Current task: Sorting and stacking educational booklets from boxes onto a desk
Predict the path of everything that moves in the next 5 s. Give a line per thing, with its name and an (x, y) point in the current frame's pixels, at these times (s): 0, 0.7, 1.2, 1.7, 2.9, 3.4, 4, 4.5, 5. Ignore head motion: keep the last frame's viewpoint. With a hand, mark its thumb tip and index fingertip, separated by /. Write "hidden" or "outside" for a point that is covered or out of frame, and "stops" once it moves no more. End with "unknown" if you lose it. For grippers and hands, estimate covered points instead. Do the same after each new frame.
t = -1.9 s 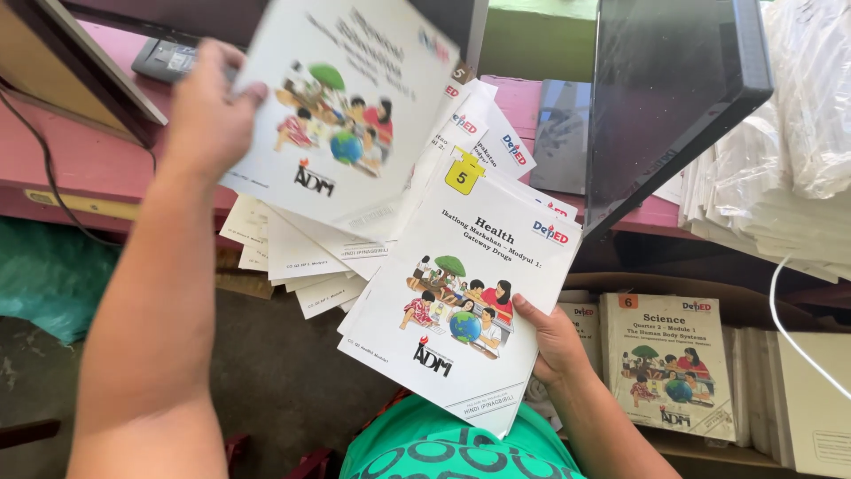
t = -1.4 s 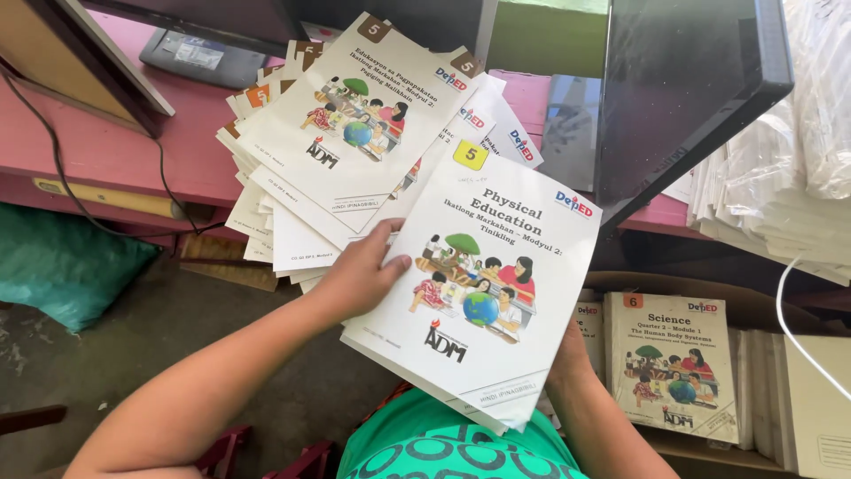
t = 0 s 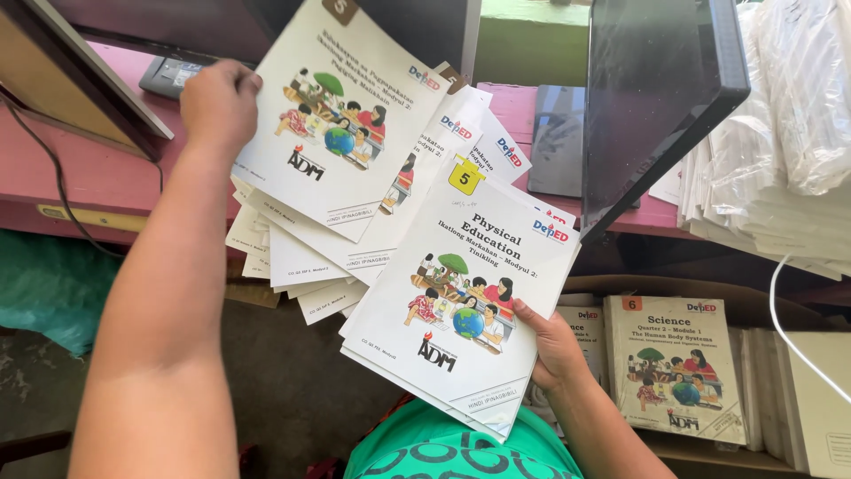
brown-tab Edukasyon booklet: (338, 113) (453, 290) (460, 297) (464, 303) hidden hidden hidden hidden hidden
brown-tab Edukasyon booklet: (366, 166) (366, 166) (367, 167) (412, 171) (465, 300) hidden hidden hidden hidden
brown-tab Edukasyon booklet: hidden (317, 124) hidden hidden (423, 116) (465, 294) (467, 303) (466, 304) hidden
brown-tab Edukasyon booklet: hidden hidden hidden hidden hidden (351, 144) (345, 133) (389, 168) (466, 305)
left hand: (251, 80)/(255, 83) (387, 260)/(382, 249) (339, 155)/(294, 130) (310, 143)/(305, 107) (315, 109)/(311, 89) (374, 190)/(359, 165) (323, 148)/(261, 96) (304, 168)/(297, 130) (342, 208)/(300, 184)
right hand: (512, 303)/(505, 286) (577, 283)/(508, 269) (509, 293)/(507, 291) (548, 279)/(510, 275) (530, 297)/(517, 289) (517, 301)/(513, 284) (513, 310)/(510, 284) (537, 280)/(514, 280) (508, 295)/(508, 289)

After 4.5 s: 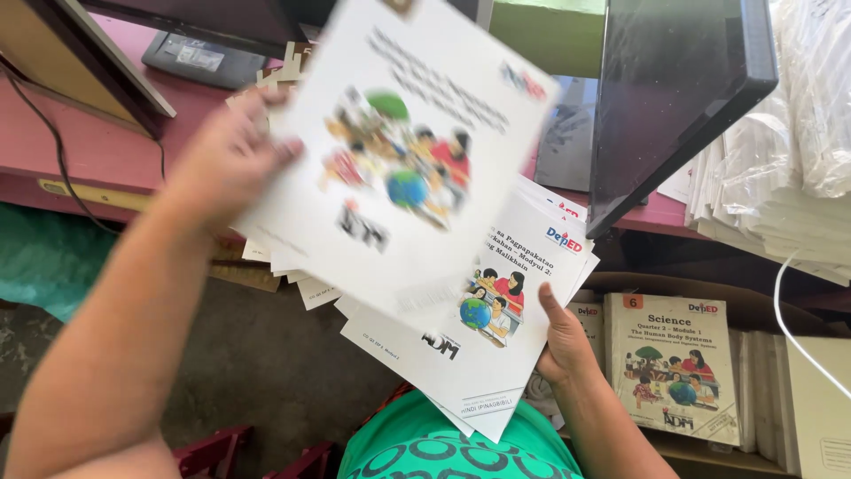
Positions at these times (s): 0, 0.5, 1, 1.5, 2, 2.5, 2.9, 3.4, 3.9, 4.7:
brown-tab Edukasyon booklet: (396, 157) (468, 299) (467, 293) hidden hidden hidden hidden hidden hidden hidden
brown-tab Edukasyon booklet: (350, 207) (350, 207) (346, 143) (435, 216) (468, 294) (466, 295) (462, 294) hidden hidden hidden
brown-tab Edukasyon booklet: hidden hidden hidden (338, 85) (386, 154) (385, 109) (409, 119) (467, 298) (465, 296) hidden
brown-tab Edukasyon booklet: hidden hidden hidden hidden hidden hidden hidden (368, 163) (370, 161) (438, 260)
left hand: (309, 154)/(303, 114) (346, 196)/(304, 170) (284, 138)/(260, 123) (352, 152)/(344, 128) (368, 166)/(320, 154) (331, 111)/(315, 88) (299, 121)/(272, 79) (413, 274)/(405, 224) (334, 181)/(283, 158) (386, 231)/(377, 189)
right hand: (541, 277)/(517, 276) (511, 291)/(510, 285) (513, 294)/(510, 277) (541, 275)/(513, 270) (507, 292)/(506, 286) (510, 296)/(504, 284) (519, 286)/(508, 285) (540, 281)/(506, 276) (508, 290)/(508, 285) (552, 266)/(512, 267)

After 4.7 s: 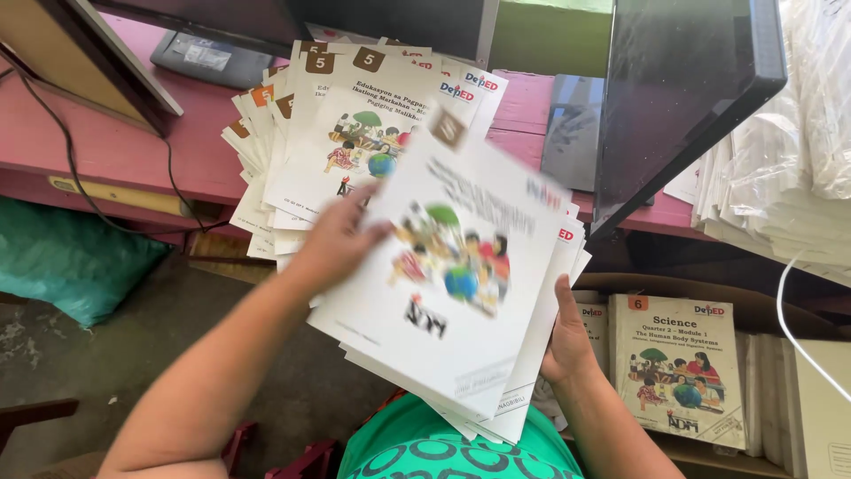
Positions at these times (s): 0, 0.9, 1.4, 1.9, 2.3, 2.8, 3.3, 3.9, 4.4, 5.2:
brown-tab Edukasyon booklet: (441, 259) (463, 293) hidden hidden hidden hidden hidden hidden hidden hidden
brown-tab Edukasyon booklet: (370, 141) (381, 127) (439, 243) (464, 297) (467, 297) hidden hidden hidden hidden hidden
brown-tab Edukasyon booklet: hidden hidden (354, 137) (363, 143) (362, 114) (451, 235) (467, 303) (467, 302) hidden hidden
brown-tab Edukasyon booklet: hidden hidden hidden hidden hidden (368, 140) (378, 145) (358, 67) (471, 298) (473, 296)
brown-tab Edukasyon booklet: hidden hidden hidden hidden hidden (293, 116) (293, 116) (293, 116) (293, 116) (362, 78)
left hand: (390, 230)/(381, 188) (335, 120)/(309, 99) (380, 219)/(367, 186) (344, 168)/(295, 153) (304, 121)/(276, 102) (377, 212)/(373, 183) (358, 174)/(304, 141) (264, 57)/(244, 22) (408, 281)/(406, 240) (284, 55)/(261, 34)
right hand: (556, 266)/(516, 267) (515, 301)/(511, 287) (546, 273)/(511, 275) (512, 296)/(512, 290) (514, 300)/(510, 285) (555, 270)/(517, 274) (518, 292)/(518, 286) (521, 300)/(516, 283) (531, 285)/(508, 285) (520, 307)/(513, 286)

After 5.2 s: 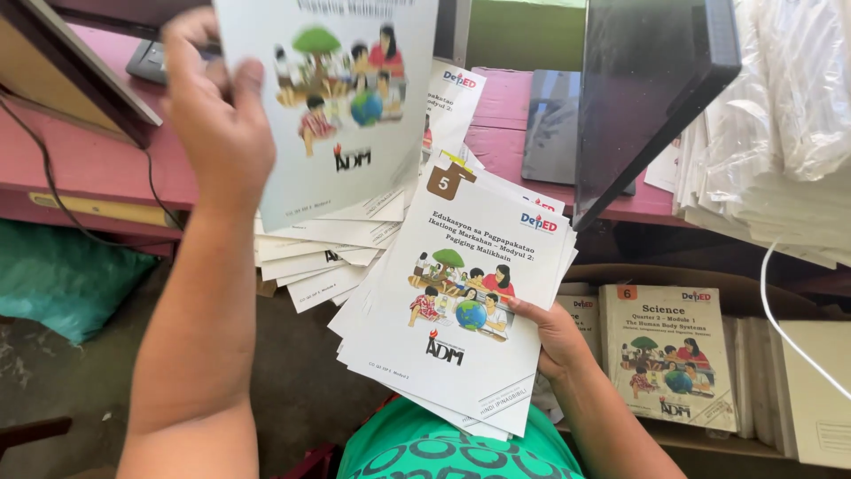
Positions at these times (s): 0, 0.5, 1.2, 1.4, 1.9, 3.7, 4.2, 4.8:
brown-tab Edukasyon booklet: (332, 82) (455, 296) (457, 298) (455, 301) hidden hidden hidden hidden
brown-tab Edukasyon booklet: (302, 89) (302, 89) (310, 103) (279, 66) (454, 300) (456, 303) hidden hidden
pair of brown-tab Edukasyon booklets: hidden hidden hidden hidden (343, 154) hidden (419, 232) (457, 276)
left hand: (250, 63)/(225, 43) (402, 255)/(401, 222) (256, 122)/(219, 105) (207, 93)/(179, 55) (344, 194)/(309, 173) unknown
right hand: (506, 304)/(499, 283) (529, 270)/(505, 270) (499, 290)/(500, 285) (508, 296)/(500, 282) (501, 290)/(500, 290) (502, 292)/(505, 283) (563, 275)/(512, 265) (498, 292)/(501, 281)

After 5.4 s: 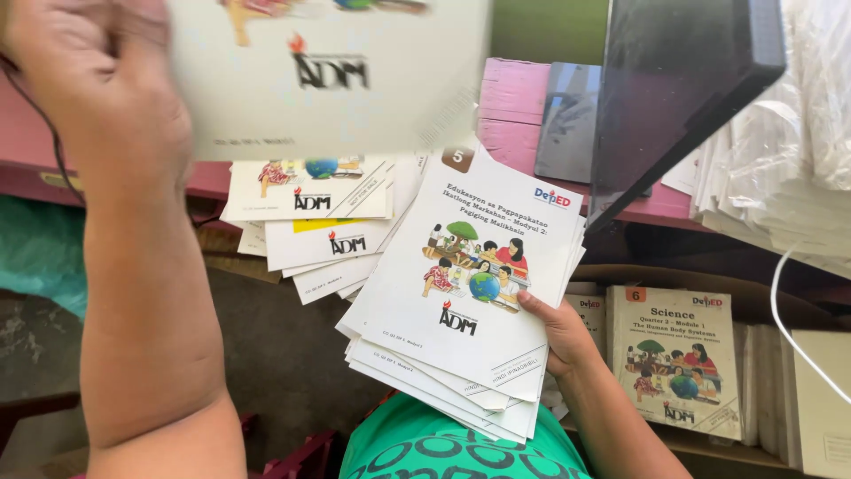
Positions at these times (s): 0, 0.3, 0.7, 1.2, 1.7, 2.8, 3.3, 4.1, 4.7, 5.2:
brown-tab Edukasyon booklet: (326, 33) (459, 255) (470, 281) (467, 283) hidden hidden hidden hidden hidden hidden
orange-tab Science booklet: (311, 166) (311, 166) (310, 130) (292, 98) (460, 289) (457, 292) (460, 295) (467, 295) hidden hidden
bunch of booklets with yellow Pangkalusugan cover: (330, 242) (330, 242) (330, 242) (330, 242) (330, 242) (315, 150) (251, 70) (401, 212) (473, 275) (465, 281)
left hand: outside (386, 242)/(386, 211) (281, 169)/(224, 141) (245, 126)/(215, 88) (402, 290)/(388, 244) (305, 160)/(272, 130) (249, 115)/(149, 70) (376, 205)/(352, 173) (410, 268)/(405, 213) (440, 236)/(412, 212)
right hand: (518, 296)/(510, 277) (552, 265)/(518, 265) (509, 287)/(512, 277) (514, 297)/(508, 278) (518, 286)/(507, 284) (510, 290)/(509, 286) (517, 296)/(512, 282) (541, 273)/(515, 278) (562, 285)/(524, 282) (517, 308)/(504, 303)

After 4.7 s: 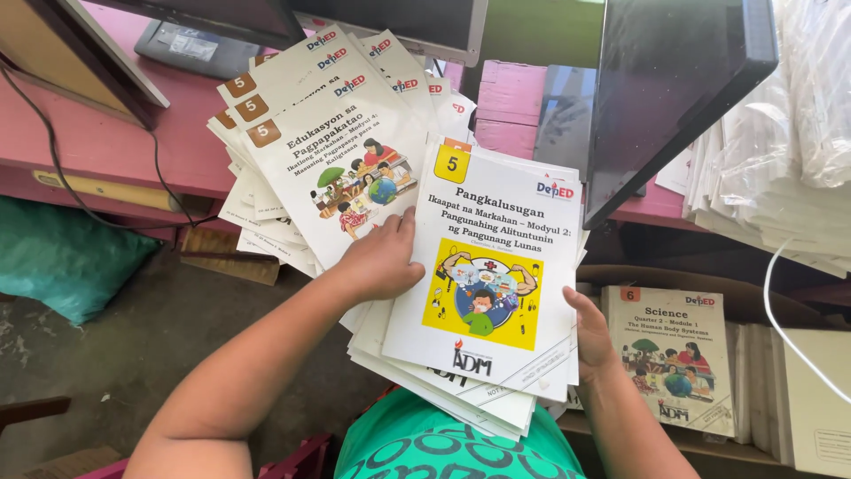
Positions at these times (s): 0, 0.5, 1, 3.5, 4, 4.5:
stack of white school booklets: (461, 293) (457, 295) (454, 318) outside outside outside
bunch of booklets with yellow Pangkalusugan cover: (485, 266) (471, 273) (462, 319) outside outside outside
left hand: (413, 266)/(409, 211) (444, 234)/(416, 210) (428, 332)/(399, 275) outside outside outside
right hand: (563, 284)/(525, 281) (518, 306)/(505, 302) (520, 352)/(502, 320) unknown

